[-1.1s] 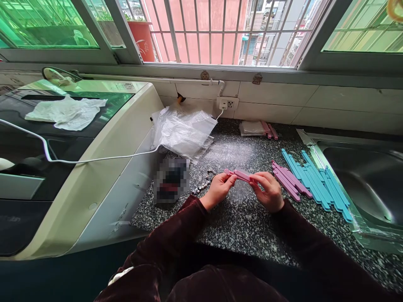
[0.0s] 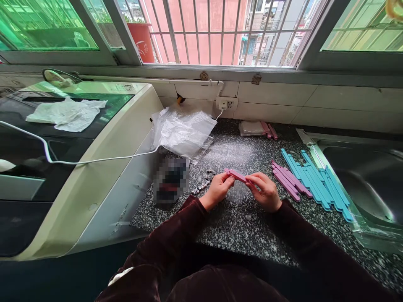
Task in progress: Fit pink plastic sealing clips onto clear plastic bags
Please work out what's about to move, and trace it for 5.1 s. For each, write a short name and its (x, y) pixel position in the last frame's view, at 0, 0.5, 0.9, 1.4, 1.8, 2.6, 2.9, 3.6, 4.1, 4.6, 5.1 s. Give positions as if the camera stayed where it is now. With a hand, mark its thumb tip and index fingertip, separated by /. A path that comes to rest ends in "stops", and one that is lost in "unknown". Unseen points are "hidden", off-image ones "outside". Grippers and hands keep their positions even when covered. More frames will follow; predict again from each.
pink plastic sealing clip: (237, 175) (238, 177) (239, 179) (239, 180) (238, 179) (240, 174) (248, 168) (237, 177) (234, 171) (235, 169) (235, 173)
left hand: (237, 176)/(232, 184) (237, 175)/(232, 183) (233, 172)/(230, 180) (234, 173)/(230, 178) (233, 172)/(230, 177) (238, 178)/(232, 182) (239, 183)/(233, 190) (240, 179)/(234, 180) (232, 171)/(225, 175) (232, 170)/(225, 175) (234, 172)/(229, 176)
right hand: (247, 183)/(243, 178) (247, 183)/(243, 178) (248, 183)/(250, 171) (246, 184)/(248, 186) (245, 184)/(247, 185) (250, 180)/(251, 182) (256, 175)/(256, 178) (248, 183)/(249, 185) (240, 189)/(243, 192) (241, 187)/(243, 190) (250, 179)/(248, 174)

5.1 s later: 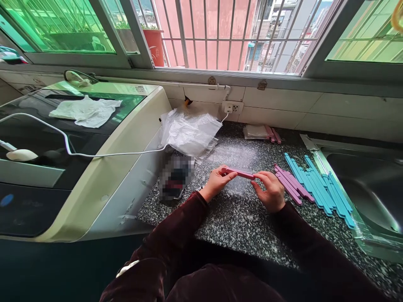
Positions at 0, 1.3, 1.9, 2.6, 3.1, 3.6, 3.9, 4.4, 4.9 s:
pink plastic sealing clip: (239, 174) (264, 133) stops
clear plastic bag: hidden (199, 134) (199, 134) (199, 134) (201, 138) (228, 153) (243, 167) (266, 194) (276, 214)
left hand: (238, 172)/(232, 176) (251, 147)/(250, 137) (251, 139)/(249, 130) (237, 144)/(237, 142) (190, 137)/(193, 134) (209, 154)/(211, 146) (228, 181)/(233, 170) (260, 173)/(273, 167) (239, 202)/(245, 202)
right hand: (253, 181)/(252, 176) (261, 141)/(263, 142) (262, 133)/(265, 135) (249, 136)/(248, 136) (213, 139)/(215, 142) (246, 143)/(247, 147) (278, 170)/(278, 175) (293, 214)/(291, 214) (297, 254)/(290, 254)

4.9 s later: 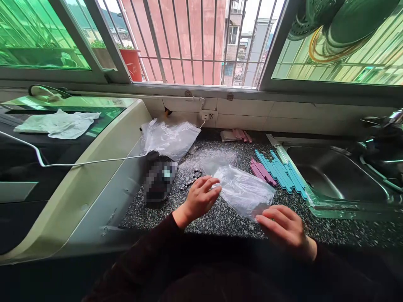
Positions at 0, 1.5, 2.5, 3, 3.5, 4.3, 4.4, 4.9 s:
clear plastic bag: (243, 192) (220, 208) (218, 191) (219, 191) (219, 191) (220, 190) (219, 190) (218, 198)
left hand: (217, 191)/(221, 190) (204, 207)/(205, 209) unknown
right hand: (262, 220)/(255, 220) (238, 202)/(236, 204) (238, 197)/(240, 199) (234, 203)/(234, 202) (235, 200)/(237, 204) (235, 205)/(236, 204) (235, 205)/(234, 200) (240, 203)/(237, 204)

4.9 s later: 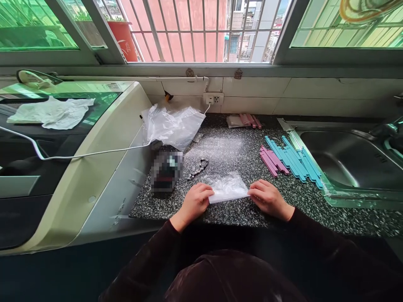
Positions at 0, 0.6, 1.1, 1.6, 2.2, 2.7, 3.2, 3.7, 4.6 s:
clear plastic bag: (227, 187) (226, 184) (223, 183) (217, 182) (235, 177) (234, 184) (232, 183) (227, 182) (229, 185)
left hand: (209, 196)/(216, 194) (209, 189)/(207, 197) (207, 188)/(206, 195) (204, 187)/(204, 194) (236, 175)/(233, 180) (242, 171)/(238, 175) (232, 162)/(240, 167) (235, 168)/(235, 171) (231, 162)/(229, 170)
right hand: (250, 193)/(247, 193) (245, 188)/(247, 191) (244, 185)/(244, 183) (239, 179)/(238, 181) (248, 165)/(247, 162) (244, 163)/(246, 167) (245, 167)/(243, 170) (240, 158)/(238, 161) (238, 162)/(237, 164)

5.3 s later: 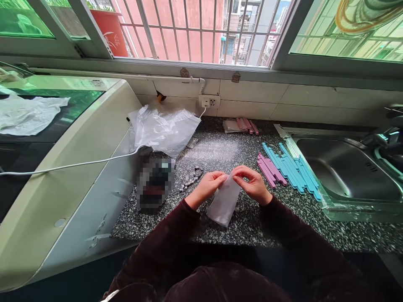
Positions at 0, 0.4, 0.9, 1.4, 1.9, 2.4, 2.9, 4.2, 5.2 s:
clear plastic bag: (224, 200) (223, 204) (223, 207) (227, 197) (227, 191) (236, 176) (251, 196) (230, 204) (231, 218)
left hand: (229, 176)/(227, 184) (229, 177)/(227, 185) (231, 178)/(229, 187) (231, 176)/(228, 180) (226, 173)/(224, 178) (206, 169)/(209, 174) (204, 194)/(208, 195) (232, 241)/(233, 241) (215, 221)/(221, 216)
right hand: (234, 177)/(233, 178) (231, 179)/(232, 182) (229, 181)/(231, 182) (233, 176)/(235, 178) (237, 173)/(237, 173) (270, 171)/(270, 170) (303, 198)/(299, 197) (254, 229)/(248, 217) (259, 222)/(251, 216)

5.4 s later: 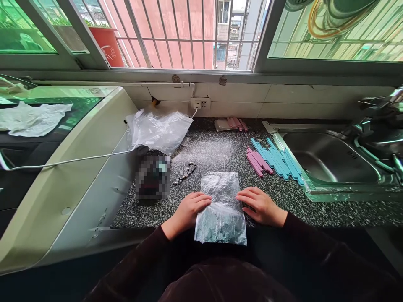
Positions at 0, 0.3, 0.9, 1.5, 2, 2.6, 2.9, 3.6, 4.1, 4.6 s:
clear plastic bag: (220, 207) (221, 206) (222, 201) (222, 196) (221, 184) (219, 184) (218, 187) stops
left hand: (209, 209)/(214, 204) (209, 205)/(214, 201) (205, 199)/(211, 197) (203, 191)/(205, 193) (203, 187)/(202, 195) (201, 192)/(201, 193) (199, 197)/(199, 186) (218, 217)/(221, 205) (216, 219)/(220, 207) (217, 216)/(218, 202)
right hand: (245, 207)/(237, 199) (243, 232)/(235, 210) (245, 200)/(240, 202) (243, 196)/(238, 187) (235, 179)/(242, 188) (239, 194)/(241, 198) (240, 197)/(243, 201) (242, 204)/(236, 202) (239, 197)/(233, 191) (241, 175)/(240, 174)

